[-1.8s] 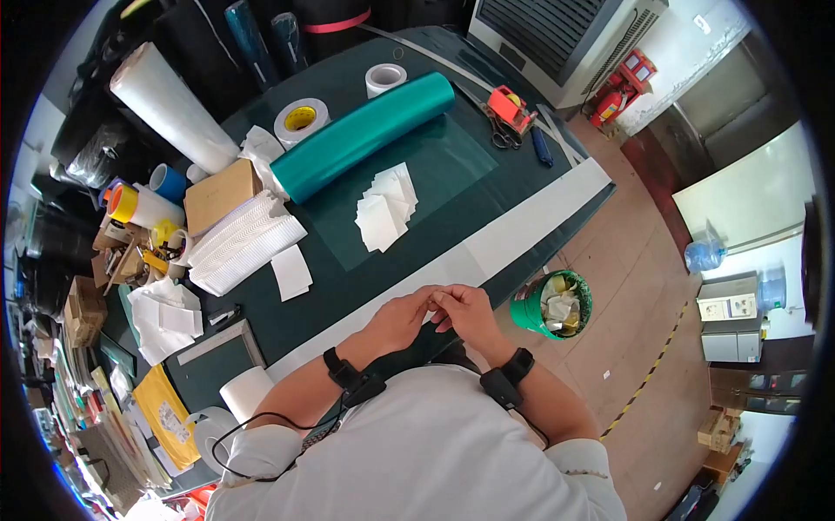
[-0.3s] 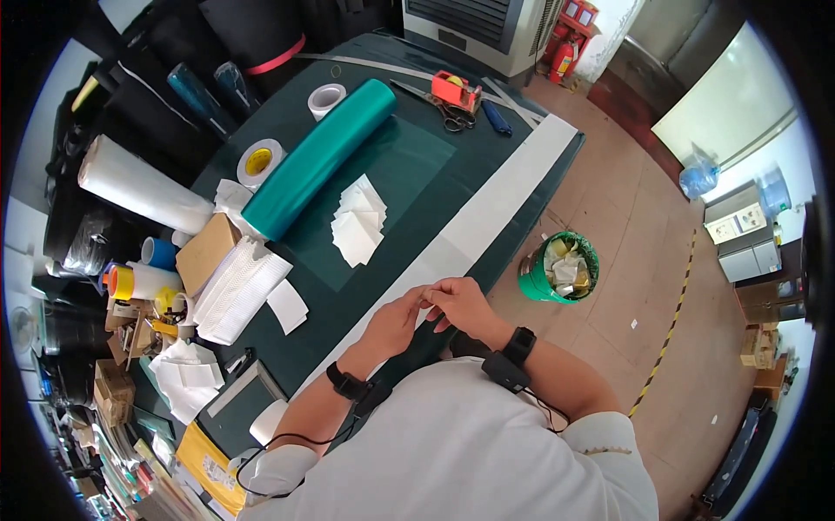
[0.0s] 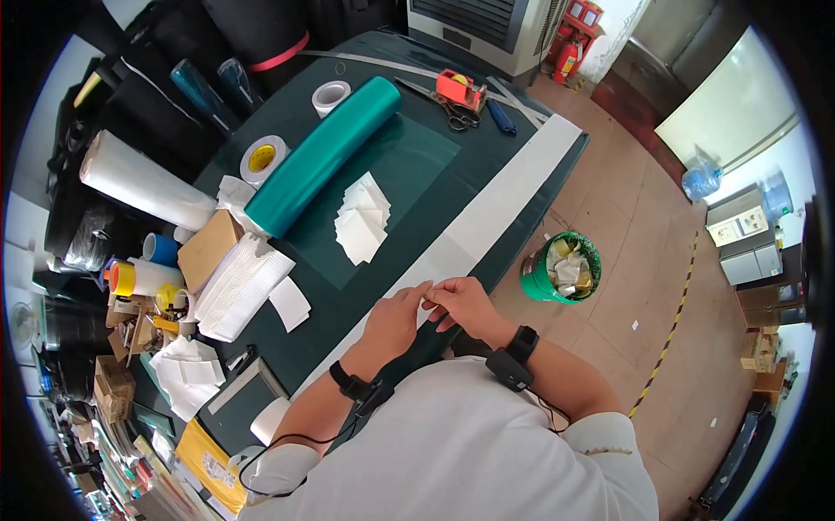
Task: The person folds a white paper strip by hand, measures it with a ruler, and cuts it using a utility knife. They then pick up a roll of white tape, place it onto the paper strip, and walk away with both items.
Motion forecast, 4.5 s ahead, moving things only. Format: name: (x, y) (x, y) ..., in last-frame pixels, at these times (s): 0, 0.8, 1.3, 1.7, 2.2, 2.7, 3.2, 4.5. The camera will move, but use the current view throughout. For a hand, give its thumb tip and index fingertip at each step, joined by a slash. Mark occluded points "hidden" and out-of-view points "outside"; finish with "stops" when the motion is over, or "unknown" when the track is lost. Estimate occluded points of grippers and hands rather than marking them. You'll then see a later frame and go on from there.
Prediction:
white adhesive patch: hidden (420, 304) (422, 308) (420, 285) (429, 279) (440, 281) (449, 266) (450, 265)
white backing paper: hidden hidden hidden (391, 273) (359, 239) stops
left hand: (414, 307)/(427, 283) (410, 291)/(410, 290) (410, 293)/(413, 298) (370, 268)/(376, 272) (381, 258)/(383, 259) (425, 262)/(421, 263) (436, 248)/(429, 238) unknown
right hand: (430, 290)/(424, 299) (430, 295)/(424, 296) (437, 307)/(428, 294) (448, 297)/(443, 292) (457, 284)/(456, 286) (463, 282)/(464, 283) (469, 271)/(483, 282) (471, 270)/(482, 280)

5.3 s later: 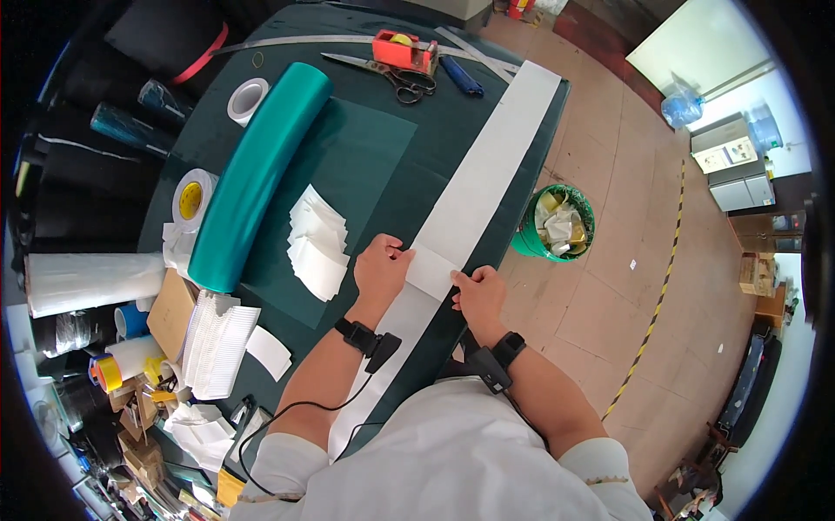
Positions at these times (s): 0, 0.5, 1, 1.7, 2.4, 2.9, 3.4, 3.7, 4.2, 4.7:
white adhesive patch: (269, 350) (269, 350) (269, 350) (269, 350) (269, 350) (269, 350) (269, 350) (272, 345) (279, 338) (395, 344)
right hand: (457, 272)/(471, 282) (457, 272)/(470, 281) (457, 272)/(470, 280) (455, 271)/(468, 279) (461, 268)/(467, 277) (477, 266)/(480, 273) (462, 260)/(467, 266) (435, 275)/(442, 281) (444, 278)/(448, 281) (418, 321)/(409, 302)

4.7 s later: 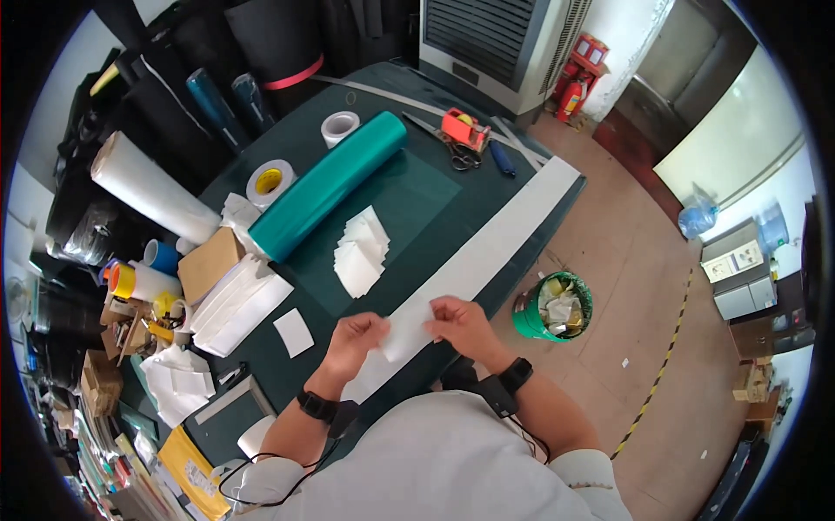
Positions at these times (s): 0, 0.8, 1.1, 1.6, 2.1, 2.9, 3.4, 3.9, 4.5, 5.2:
white adhesive patch: (406, 332) (424, 335) (415, 339) (419, 338) (421, 339) (421, 339) (419, 339) (419, 340) (415, 339) (412, 339)
left hand: (383, 322)/(388, 331) (417, 340)/(428, 318) (409, 332)/(423, 312) (412, 333)/(426, 315) (415, 337)/(428, 317) (414, 335)/(427, 316) (414, 336)/(426, 317) (413, 336)/(427, 317) (405, 336)/(424, 313) (405, 326)/(408, 330)
right hand: (427, 323)/(423, 308) (420, 322)/(423, 331) (419, 323)/(418, 332) (426, 320)/(421, 329) (427, 321)/(421, 328) (427, 319)/(422, 326) (426, 320)/(422, 326) (427, 321)/(421, 326) (427, 320)/(422, 329) (421, 331)/(416, 332)

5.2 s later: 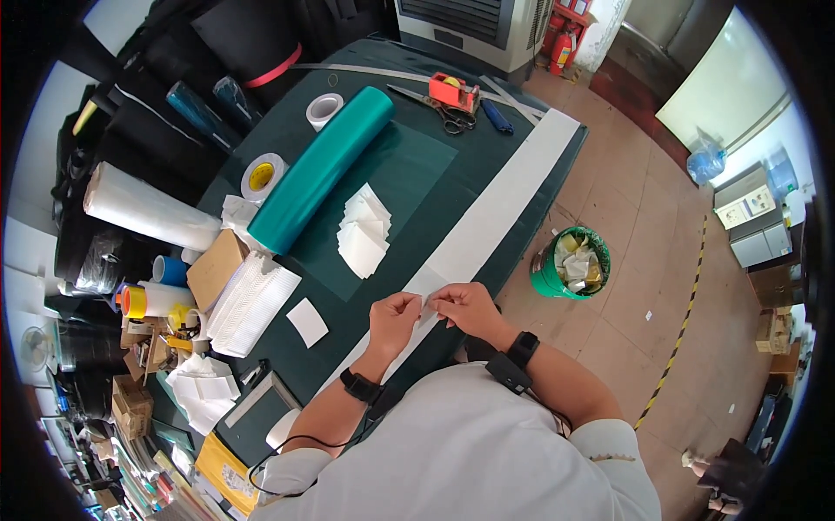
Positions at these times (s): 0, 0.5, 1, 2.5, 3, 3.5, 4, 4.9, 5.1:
white adhesive patch: (425, 313) (426, 311) (422, 299) (436, 295) stops
left hand: (417, 300)/(421, 304) (416, 298)/(421, 303) (346, 261)/(351, 264) (417, 277)/(413, 276) stops
right hand: (434, 303)/(429, 305) (446, 311)/(432, 302) (453, 316)/(448, 309) (453, 301)/(468, 305) stops

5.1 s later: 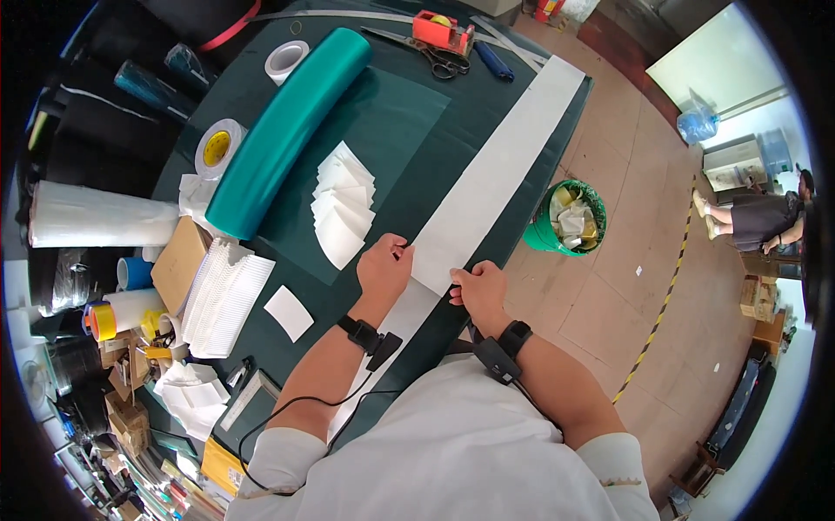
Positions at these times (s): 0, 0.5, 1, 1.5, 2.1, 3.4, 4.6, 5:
white adhesive patch: (288, 314) (288, 314) (288, 314) (288, 314) (288, 314) (296, 303) (398, 302) (406, 303)
left hand: (412, 247)/(401, 243) (430, 248)/(401, 242) (433, 247)/(401, 241) (427, 244)/(397, 236) (450, 320)/(445, 257) (301, 321)/(299, 312) (395, 298)/(403, 287) (401, 297)/(395, 275)
right hand: (455, 271)/(469, 277) (455, 270)/(467, 275) (454, 270)/(465, 272) (454, 270)/(463, 271) (455, 266)/(463, 271) (446, 285)/(449, 288) (528, 125)/(535, 103) (517, 113)/(519, 96)

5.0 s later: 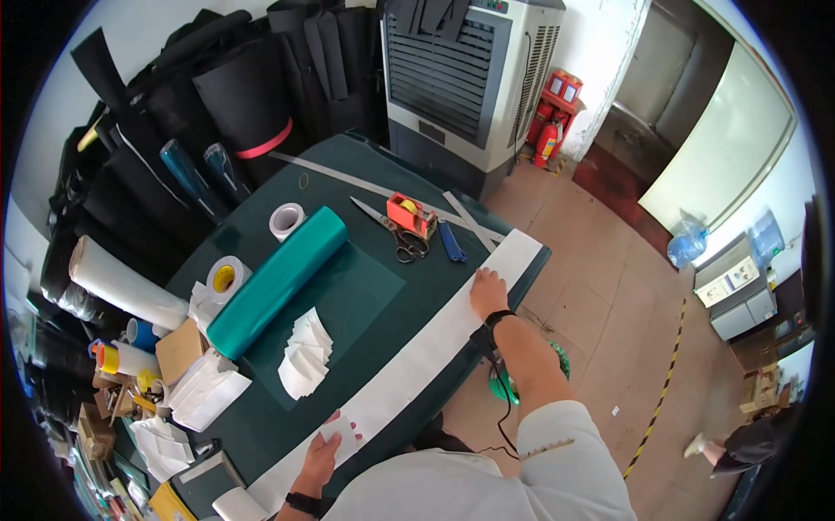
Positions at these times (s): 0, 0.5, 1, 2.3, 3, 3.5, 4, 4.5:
white adhesive patch: (339, 438) (364, 396) hidden hidden hidden hidden (338, 449) (345, 447)
left hand: (338, 433)/(340, 415) (362, 399)/(366, 379) (387, 438)/(401, 426) (354, 441)/(367, 424) (354, 443)/(366, 430) (351, 443)/(362, 427) (345, 448)/(347, 425) (344, 438)/(348, 438)
right hand: (475, 288)/(480, 271) (409, 378)/(418, 378) (386, 426)/(387, 436) (363, 432)/(361, 438) (364, 431)/(362, 437) (360, 432)/(357, 437) (358, 433)/(355, 437) (357, 439)/(355, 438)

